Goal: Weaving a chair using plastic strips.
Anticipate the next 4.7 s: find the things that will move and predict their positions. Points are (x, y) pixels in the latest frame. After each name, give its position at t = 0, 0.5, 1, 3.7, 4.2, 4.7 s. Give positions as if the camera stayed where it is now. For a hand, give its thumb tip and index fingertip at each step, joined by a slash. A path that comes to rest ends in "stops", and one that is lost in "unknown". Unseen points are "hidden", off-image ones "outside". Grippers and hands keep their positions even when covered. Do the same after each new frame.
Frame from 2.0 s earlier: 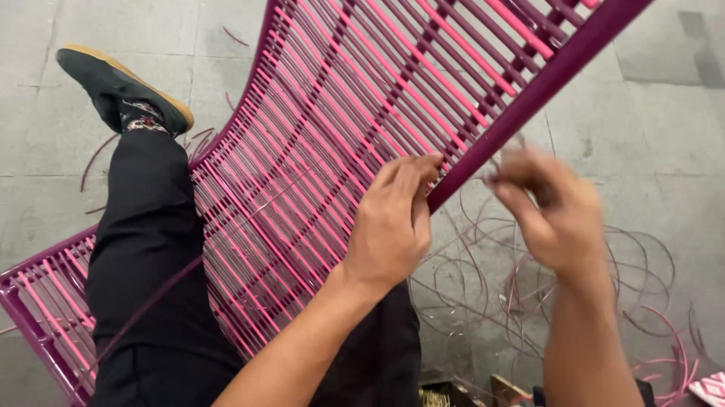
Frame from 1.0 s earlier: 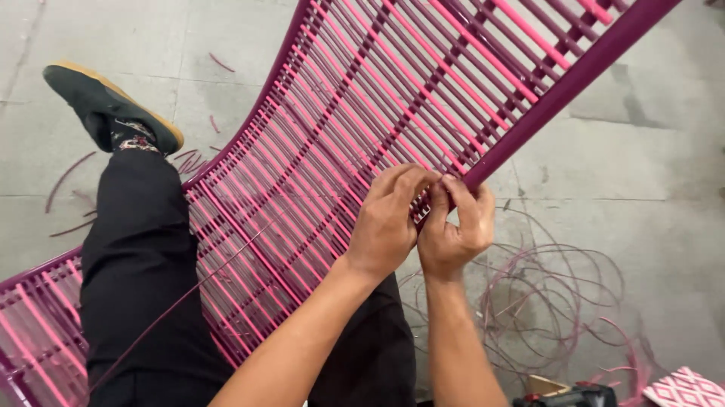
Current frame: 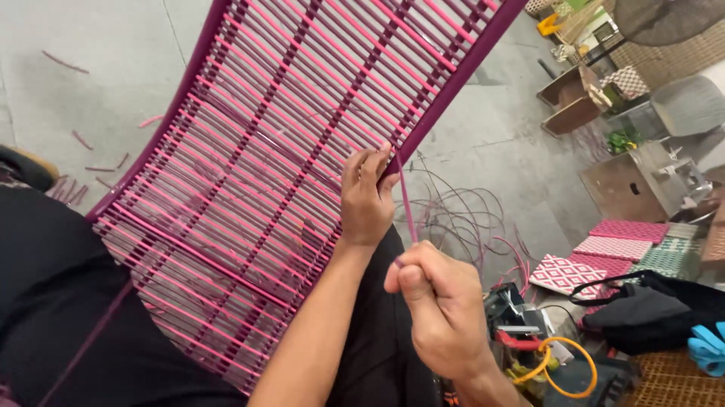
purple and pink woven chair: (266, 170) (266, 205) (259, 214) (338, 112) stops
long purple plastic strip: (407, 209) (399, 231) (403, 225) (490, 227) (330, 244) (335, 194)
left hand: (397, 175)/(386, 151) (278, 286)/(275, 269) outside (449, 134)/(465, 162) (184, 205)/(188, 223) (225, 83)/(246, 112)
right hand: (403, 263)/(398, 278) (415, 282)/(402, 291) (410, 284)/(394, 291) unknown

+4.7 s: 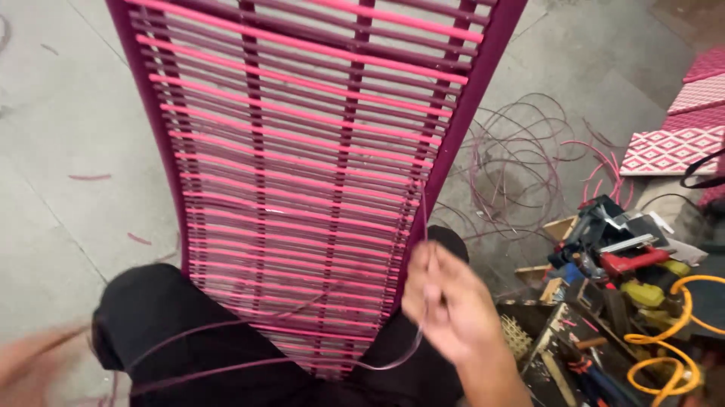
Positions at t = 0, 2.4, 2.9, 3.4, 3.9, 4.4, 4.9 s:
purple and pink woven chair: (306, 187) hidden (269, 180) (297, 269) stops
long purple plastic strip: (357, 364) hidden (378, 281) outside (439, 332) (421, 335) (432, 360)

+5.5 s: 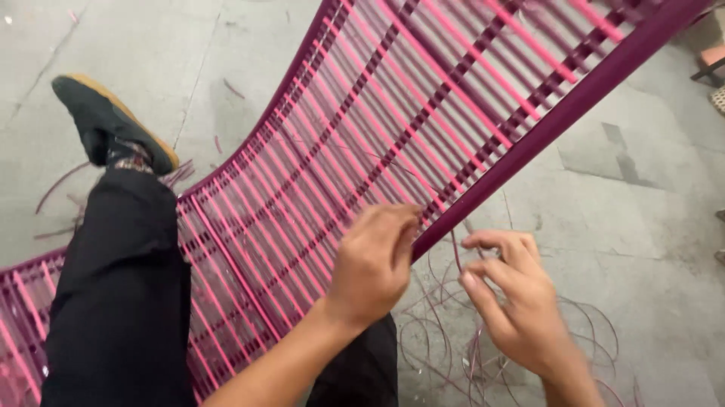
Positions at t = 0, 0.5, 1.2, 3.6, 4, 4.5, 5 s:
purple and pink woven chair: (317, 198) (313, 213) (308, 208) (340, 210) stops
long purple plastic strip: (458, 254) (333, 161) (291, 178) (436, 281) (432, 315) (430, 257) (430, 261)
left hand: (410, 216)/(406, 206) (424, 228)/(427, 210) (420, 233)/(434, 216) (183, 345)/(207, 333) (448, 237)/(463, 246) (450, 190)/(433, 190) (456, 188)/(435, 196)
right hand: (469, 274)/(469, 268) (476, 224)/(472, 203) (468, 223)/(462, 193) (433, 298)/(422, 303) (417, 374)/(402, 382) (517, 237)/(507, 234) (482, 224)/(479, 200)

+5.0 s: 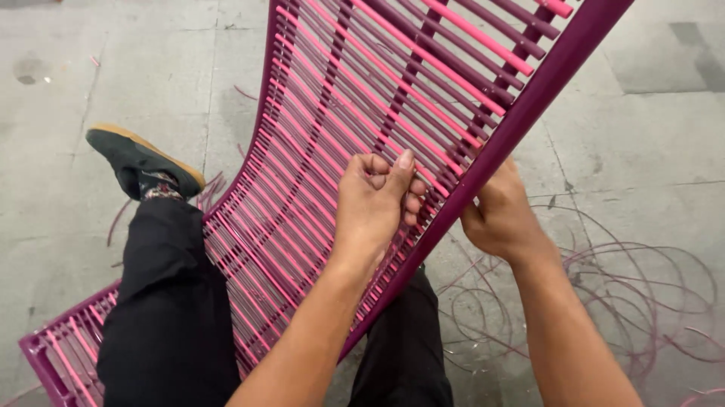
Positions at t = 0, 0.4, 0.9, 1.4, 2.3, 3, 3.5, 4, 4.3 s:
long purple plastic strip: (399, 237) (469, 237) (324, 241) (304, 201) (392, 367) (305, 318) (273, 300) (408, 265) (401, 289)
left hand: (409, 152)/(390, 166) (435, 205)/(436, 186) (432, 200)/(431, 188) (429, 198)/(427, 187) outside unknown
right hand: (456, 186)/(444, 161) (480, 269)/(485, 262) (494, 186)/(495, 163) (463, 181)/(463, 147) (436, 265)/(423, 238) (304, 322)/(294, 282) (404, 220)/(379, 211) (409, 283)/(400, 302) (404, 305)/(398, 333)

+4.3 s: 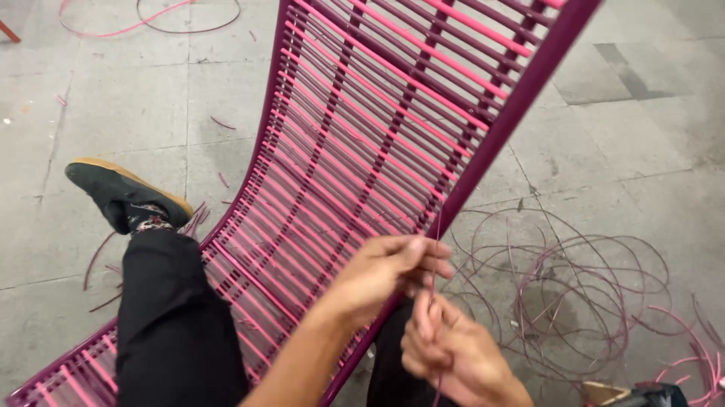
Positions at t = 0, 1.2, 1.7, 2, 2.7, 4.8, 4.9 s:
long purple plastic strip: (432, 288) (417, 220) (492, 217) (335, 310) (343, 248) (376, 373) outside
left hand: (418, 242)/(438, 252) (427, 147)/(409, 168) (455, 203)/(453, 181) (456, 204)/(457, 181) (451, 206)/(454, 194) unknown
right hand: (438, 303)/(435, 330) (466, 173)/(457, 167) (502, 238)/(497, 228) (494, 187)/(487, 168) (494, 192)/(496, 155) (435, 280)/(424, 288) (429, 313)/(419, 324)

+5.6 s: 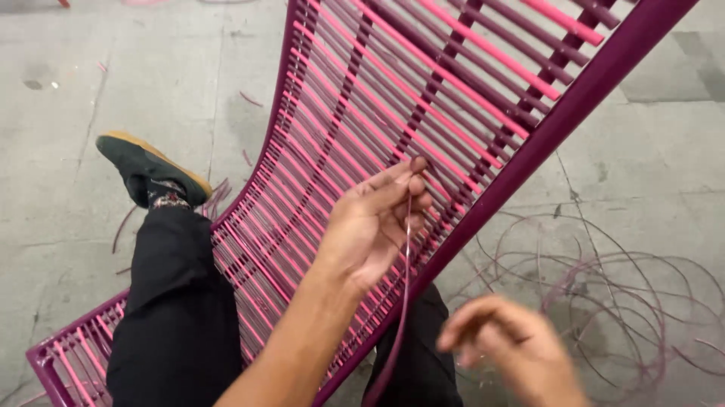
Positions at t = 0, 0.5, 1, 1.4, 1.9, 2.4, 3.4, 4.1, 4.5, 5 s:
long purple plastic strip: (407, 271) (405, 237) (482, 251) (474, 216) (424, 176) (431, 176) (425, 178) (477, 202) (422, 171) (432, 178)
left hand: (402, 176)/(422, 163) (411, 155)/(384, 170) (430, 225)/(430, 217) (422, 223)/(424, 211) (417, 219)/(424, 185) (424, 216)/(423, 188) (412, 219)/(419, 186) (401, 224)/(411, 190) (400, 224)/(411, 189) (410, 210)/(419, 180)
right hand: (472, 335)/(452, 331) (464, 191)/(453, 178) (495, 280)/(493, 273) (492, 204)/(486, 189) (472, 184)/(465, 172) (483, 165)/(478, 170) (470, 205)/(461, 195) (480, 232)/(472, 214) (468, 178)/(469, 169) (463, 171)/(490, 114)

